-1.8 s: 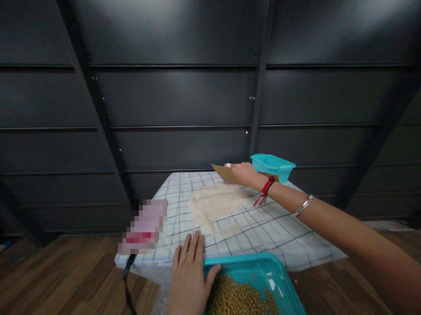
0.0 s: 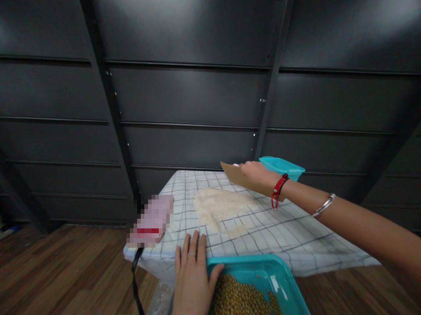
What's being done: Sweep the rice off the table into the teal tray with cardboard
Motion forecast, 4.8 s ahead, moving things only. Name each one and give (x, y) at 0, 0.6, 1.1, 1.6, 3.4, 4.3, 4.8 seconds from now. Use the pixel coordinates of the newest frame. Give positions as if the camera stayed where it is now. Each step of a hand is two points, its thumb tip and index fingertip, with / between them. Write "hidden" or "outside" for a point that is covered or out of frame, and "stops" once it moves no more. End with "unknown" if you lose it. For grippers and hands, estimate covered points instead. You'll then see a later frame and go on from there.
brown cardboard sheet: (249, 180) (234, 188) (252, 184) (267, 217) (251, 183) stops
teal tray with soybeans: (253, 292) (253, 292) (253, 292) (253, 292) (253, 292) (254, 306) (253, 308)
pile of white rice: (221, 207) (219, 208) (219, 209) (218, 207) (234, 205) stops
left hand: (213, 260)/(204, 236) (213, 258)/(198, 235) (211, 259)/(197, 235) (211, 255)/(192, 229) (206, 257)/(193, 230) (202, 258)/(214, 256) (195, 266)/(215, 255)
right hand: (242, 179)/(242, 174) (215, 184)/(216, 177) (232, 175)/(234, 169) (295, 204)/(287, 207) (247, 169)/(247, 167) (270, 263)/(267, 254) unknown

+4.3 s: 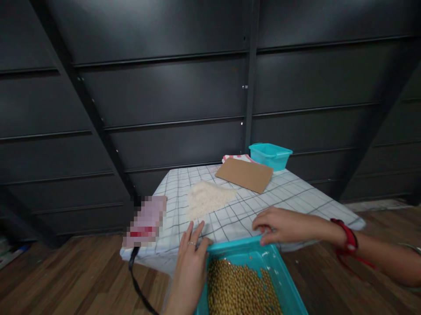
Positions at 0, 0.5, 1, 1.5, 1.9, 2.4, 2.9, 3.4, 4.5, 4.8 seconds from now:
teal tray with soybeans: (245, 283) (246, 285) (278, 231) (290, 176) (303, 190) (320, 188) (312, 181) (311, 175) (307, 175) (307, 175)
empty teal tray: (270, 156) (270, 156) (270, 156) (270, 156) (270, 156) (270, 156) (270, 156) (270, 156) (271, 155) (266, 144)
left hand: (198, 248)/(210, 245) (190, 256)/(210, 244) (216, 189)/(231, 187) (272, 154)/(276, 156) unknown

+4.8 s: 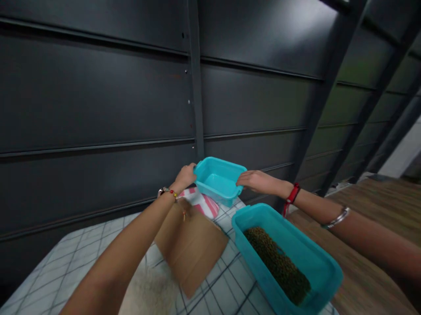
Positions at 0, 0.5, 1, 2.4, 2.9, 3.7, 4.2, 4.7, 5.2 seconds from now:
brown cardboard sheet: (191, 243) (191, 243) (191, 243) (191, 240) (201, 229) (130, 235) (138, 239) (201, 247) (171, 270)
empty teal tray: (220, 180) (135, 197) (122, 222) hidden (107, 227) (97, 229) stops
left hand: (197, 174)/(197, 169) (95, 201)/(104, 191) (100, 221)/(98, 215) unknown
right hand: (243, 186)/(237, 191) (170, 191)/(168, 196) (160, 204)/(159, 206) (163, 206)/(161, 201) (199, 217)/(201, 218) (122, 239)/(116, 245) (144, 240)/(133, 241) (190, 259)/(190, 249) (143, 261)/(152, 261)

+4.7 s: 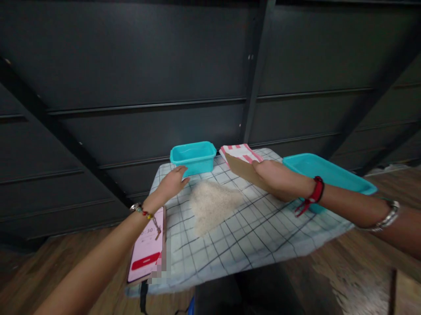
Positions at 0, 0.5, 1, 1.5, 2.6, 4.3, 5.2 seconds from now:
brown cardboard sheet: (258, 177) (238, 186) (241, 178) (213, 185) (208, 193) (240, 186) (240, 186)
empty teal tray: (193, 157) (193, 157) (193, 157) (193, 157) (193, 157) (194, 146) (262, 296)
pile of white rice: (212, 204) (213, 204) (215, 205) (209, 206) (202, 214) (208, 215) (208, 215)
left hand: (188, 178)/(189, 169) (211, 164)/(213, 167) (219, 161)/(221, 166) (191, 163)/(193, 169) (189, 164)/(195, 168) (176, 148)/(174, 146) outside/(173, 276)
right hand: (259, 175)/(255, 173) (229, 173)/(229, 177) (257, 184)/(250, 186) (216, 189)/(216, 192) unknown

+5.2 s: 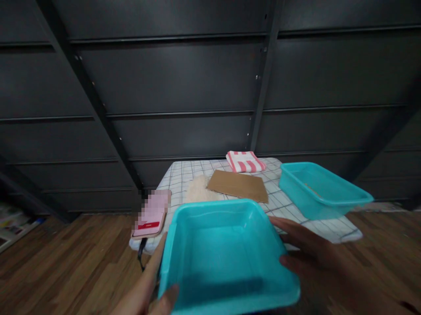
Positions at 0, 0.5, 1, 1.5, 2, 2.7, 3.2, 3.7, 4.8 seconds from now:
brown cardboard sheet: (238, 186) (238, 186) (238, 186) (238, 186) (238, 186) (238, 186) (238, 186) (238, 185) (231, 170)
empty teal tray: (227, 255) (229, 289) (229, 302) (228, 297) (228, 296) (229, 295) (228, 288) (228, 291) (230, 283)
left hand: (170, 289)/(166, 236) (179, 302)/(180, 261) outside/(181, 273) (182, 275)/(189, 251) (181, 273)/(191, 251) (184, 261)/(193, 253) (181, 259)/(190, 257) (184, 256)/(188, 248) (188, 250)/(190, 230)
right hand: (278, 255)/(262, 221) (273, 291)/(256, 256) (272, 309)/(255, 265) (261, 272)/(248, 250) (263, 262)/(241, 254) (261, 252)/(242, 243) (248, 205)/(242, 198) (241, 195)/(239, 195) (243, 174)/(239, 174)

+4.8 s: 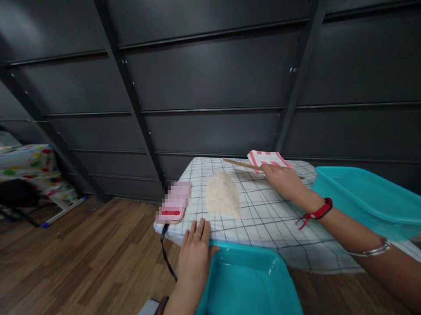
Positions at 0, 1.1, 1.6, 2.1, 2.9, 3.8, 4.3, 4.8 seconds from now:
brown cardboard sheet: (255, 167) (210, 179) (211, 170) (211, 171) (212, 173) (212, 175) (222, 164) (226, 179)
empty teal tray: (247, 284) (247, 280) (251, 280) (253, 277) (253, 280) (254, 277) (253, 277) (258, 278)
left hand: (205, 242)/(208, 223) (204, 243)/(204, 224) (206, 242)/(204, 224) (208, 244)/(203, 225) (208, 243)/(203, 225) (211, 241)/(203, 224) (211, 241)/(203, 223) (215, 241)/(203, 224)
right hand: (269, 173)/(263, 172) (227, 167)/(214, 171) (228, 159)/(216, 161) unknown

